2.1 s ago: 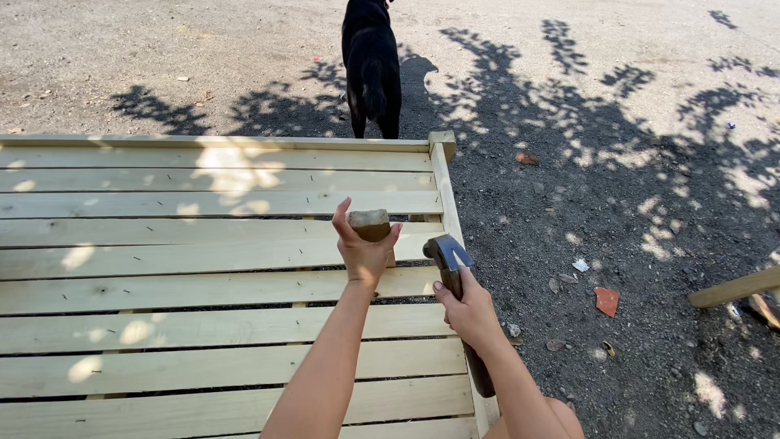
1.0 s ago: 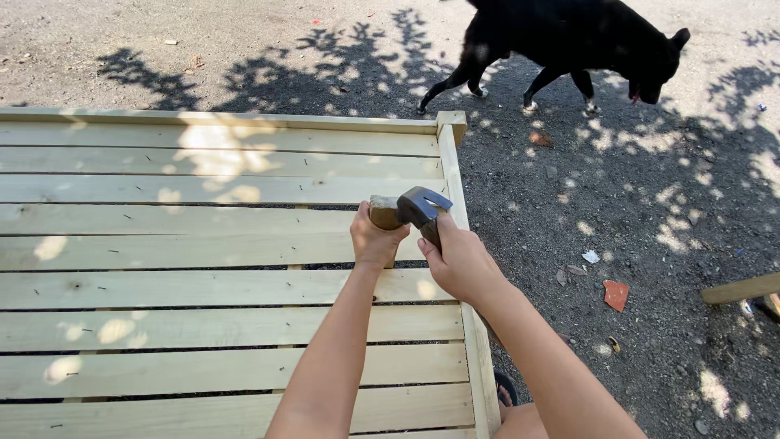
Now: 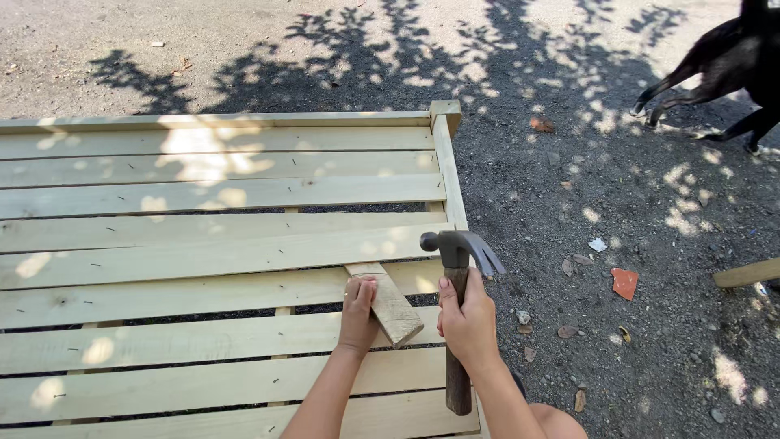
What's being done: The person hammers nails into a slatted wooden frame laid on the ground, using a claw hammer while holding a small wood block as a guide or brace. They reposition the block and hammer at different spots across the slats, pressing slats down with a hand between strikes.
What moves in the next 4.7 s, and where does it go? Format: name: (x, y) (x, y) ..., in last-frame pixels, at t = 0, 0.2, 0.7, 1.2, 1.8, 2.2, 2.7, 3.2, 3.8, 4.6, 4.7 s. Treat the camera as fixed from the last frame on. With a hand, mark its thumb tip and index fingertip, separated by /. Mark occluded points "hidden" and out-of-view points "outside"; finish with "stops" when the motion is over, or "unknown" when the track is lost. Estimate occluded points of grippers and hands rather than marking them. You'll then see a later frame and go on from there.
claw hammer with dark wooden handle: (458, 311) (465, 322) (447, 294) (426, 286) (401, 219) (447, 269) (443, 318) (436, 326) (428, 329) (414, 334) (411, 332)
short wood block: (386, 302) (385, 286) (374, 251) (377, 250) (372, 237) (377, 241) (359, 236) (363, 241) (356, 246) (354, 263) (354, 264)
left hand: (386, 292)/(378, 287) (376, 280)/(381, 264) (385, 260)/(381, 242) (388, 260)/(383, 248) (388, 225)/(372, 215) (390, 231)/(373, 222) (367, 207)/(353, 205) (369, 196)/(353, 213) (386, 236)/(353, 232) (384, 254)/(355, 251) (383, 256)/(355, 252)
right hand: (443, 277)/(445, 281) (452, 288)/(455, 297) (420, 277)/(429, 262) (384, 280)/(413, 270) (377, 224)/(393, 214) (420, 242)/(429, 253) (426, 287)/(431, 297) (419, 292)/(429, 289) (413, 295)/(419, 303) (402, 300)/(415, 299) (400, 300)/(413, 302)

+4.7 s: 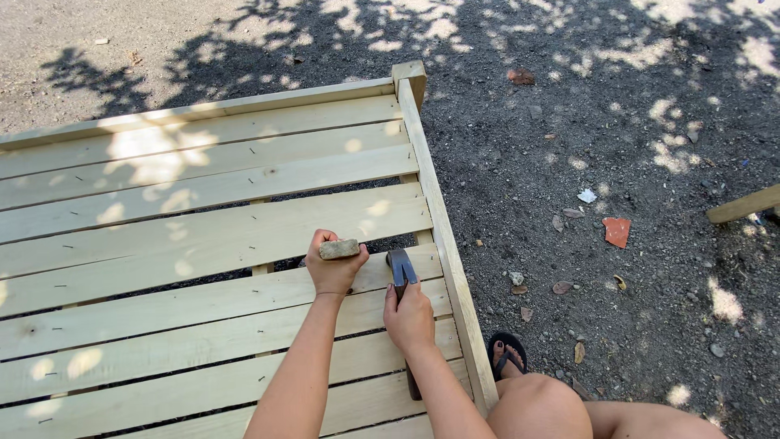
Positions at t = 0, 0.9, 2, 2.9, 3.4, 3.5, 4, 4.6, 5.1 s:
claw hammer with dark wooden handle: (406, 312) (421, 320) (418, 324) (421, 321) (411, 307) (399, 285) (395, 290) (429, 304) (417, 310)
short wood block: (339, 252) (355, 264) (358, 260) (306, 245) (315, 219) (306, 223) (277, 213) (273, 201) (269, 216)
left hand: (367, 240)/(338, 240) (380, 250)/(352, 248) (380, 249)/(350, 240) (344, 233)/(309, 239) (347, 210)/(315, 211) (343, 214)/(310, 216) (305, 200)/(272, 202) (293, 172)/(259, 163) (294, 198)/(264, 193)
right hand: (390, 281)/(404, 282) (402, 292)/(412, 291) (399, 288)/(410, 288) (398, 290)/(403, 294) (402, 261)/(396, 274) (409, 231)/(391, 244) (400, 240)/(385, 255) (410, 263)/(413, 277) (392, 265)/(403, 272)

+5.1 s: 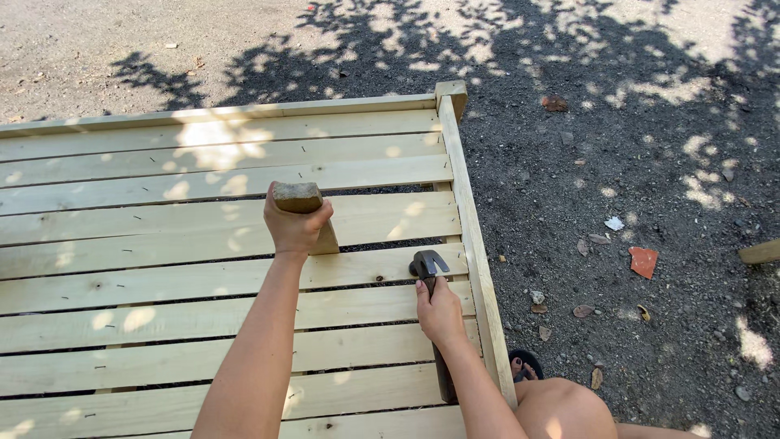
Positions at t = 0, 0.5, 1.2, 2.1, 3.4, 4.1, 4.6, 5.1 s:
claw hammer with dark wooden handle: (436, 317) (351, 245) (463, 289) (445, 313) (382, 346) (370, 343) stops
short wood block: (307, 212) (309, 210) (315, 217) (311, 214) (313, 232) (305, 259) (294, 254) (296, 247)
left hand: (331, 197)/(305, 190) (342, 204)/(313, 197) (346, 200)/(307, 194) (335, 199)/(310, 190) (336, 216)/(315, 213) (330, 250)/(301, 247) (316, 245)/(283, 240) (317, 239)/(300, 240)
right hand: (416, 271)/(425, 279) (328, 212)/(348, 217) (448, 232)/(444, 252) (429, 274)/(437, 288) (372, 365)/(378, 337) (382, 277)/(401, 271) (378, 275)/(393, 273) (382, 276)/(395, 276)

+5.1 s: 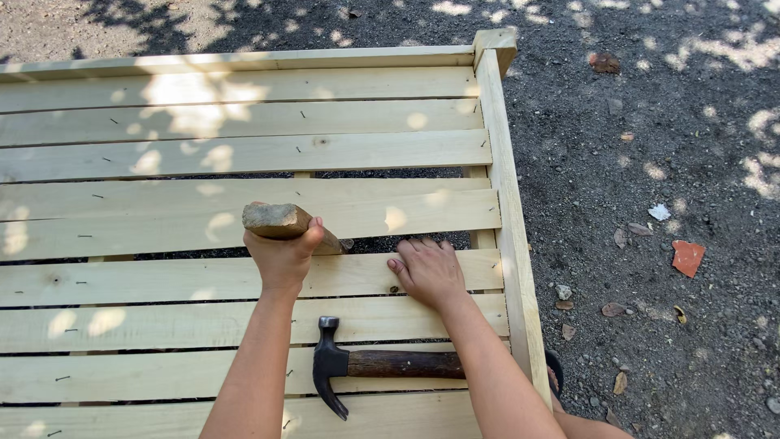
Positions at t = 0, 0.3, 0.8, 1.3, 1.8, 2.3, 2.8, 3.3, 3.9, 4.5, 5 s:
short wood block: (296, 228) (300, 227) (309, 226) (328, 221) (338, 216) (330, 219) (312, 225) (303, 227) (300, 225) (303, 221) (304, 217)
left hand: (320, 220)/(300, 219) (327, 219)/(305, 217) (339, 221)/(313, 217) (357, 213)/(329, 210) (367, 210)/(341, 205) (360, 212)/(333, 207) (342, 217)/(314, 212) (335, 220)/(305, 215) (332, 219)/(304, 214) (333, 216)/(310, 214) (334, 212)/(311, 209)
right hand: (392, 259)/(406, 258) (397, 258)/(410, 259) (394, 256)/(413, 252) (400, 254)/(424, 246) (409, 251)/(435, 248) (402, 252)/(428, 249) (389, 258)/(414, 252) (384, 259)/(410, 256) (383, 259)/(408, 257) (383, 259)/(407, 260) (385, 256)/(405, 248)

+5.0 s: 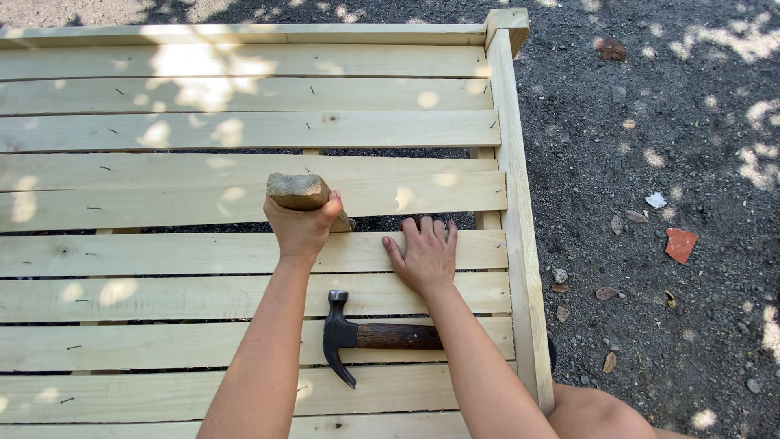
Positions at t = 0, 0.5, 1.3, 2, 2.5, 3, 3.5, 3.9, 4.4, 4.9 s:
claw hammer with dark wooden handle: (381, 335) (393, 336) (526, 285) (533, 286) (551, 270) (535, 291) (472, 295) (474, 290) (477, 292) (559, 289)
short wood block: (308, 196) (311, 198) (321, 194) (323, 193) (325, 194) (324, 196) (319, 217) (320, 258) (315, 282) (315, 282)
left hand: (338, 191)/(315, 188) (345, 187)/(320, 181) (357, 180)/(331, 174) (365, 181)/(335, 174) (367, 182)/(339, 173) (368, 181)/(338, 175) (358, 195)/(321, 192) (352, 245)/(303, 230) (423, 236)/(424, 223) (449, 238)/(424, 205)
right hand: (386, 237)/(406, 229) (409, 357)/(400, 312) (512, 265)/(529, 283) (526, 269)/(542, 284) (536, 255)/(549, 272) (523, 266)/(528, 282) (454, 267)/(473, 273) (456, 265)/(471, 276) (454, 266)/(469, 276) (525, 273)/(526, 280)

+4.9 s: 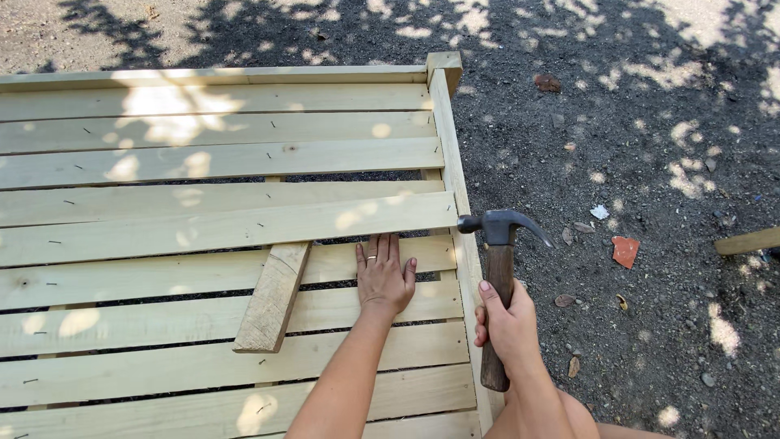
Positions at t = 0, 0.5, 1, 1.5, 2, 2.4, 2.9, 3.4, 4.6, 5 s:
claw hammer with dark wooden handle: (498, 289) (496, 293) (484, 314) (484, 304) (482, 309) (494, 298) (504, 293) (467, 315) (412, 315) (392, 338)
left hand: (415, 257)/(390, 227) (406, 262)/(389, 250) (405, 263)/(387, 249) (411, 264)/(392, 254) (410, 270)/(393, 256) (411, 269)/(393, 256) (415, 269)/(396, 255) (417, 265)/(402, 249) (363, 293)/(358, 256) (339, 295)/(338, 262)
right hand: (485, 285)/(487, 292) (476, 289)/(482, 294) (471, 312)/(482, 301) (471, 306)/(489, 303) (468, 318)/(484, 311) (475, 309)/(493, 301) (486, 309)/(505, 303) (453, 303)/(473, 308) (408, 342)/(430, 313) (449, 241)/(448, 238)

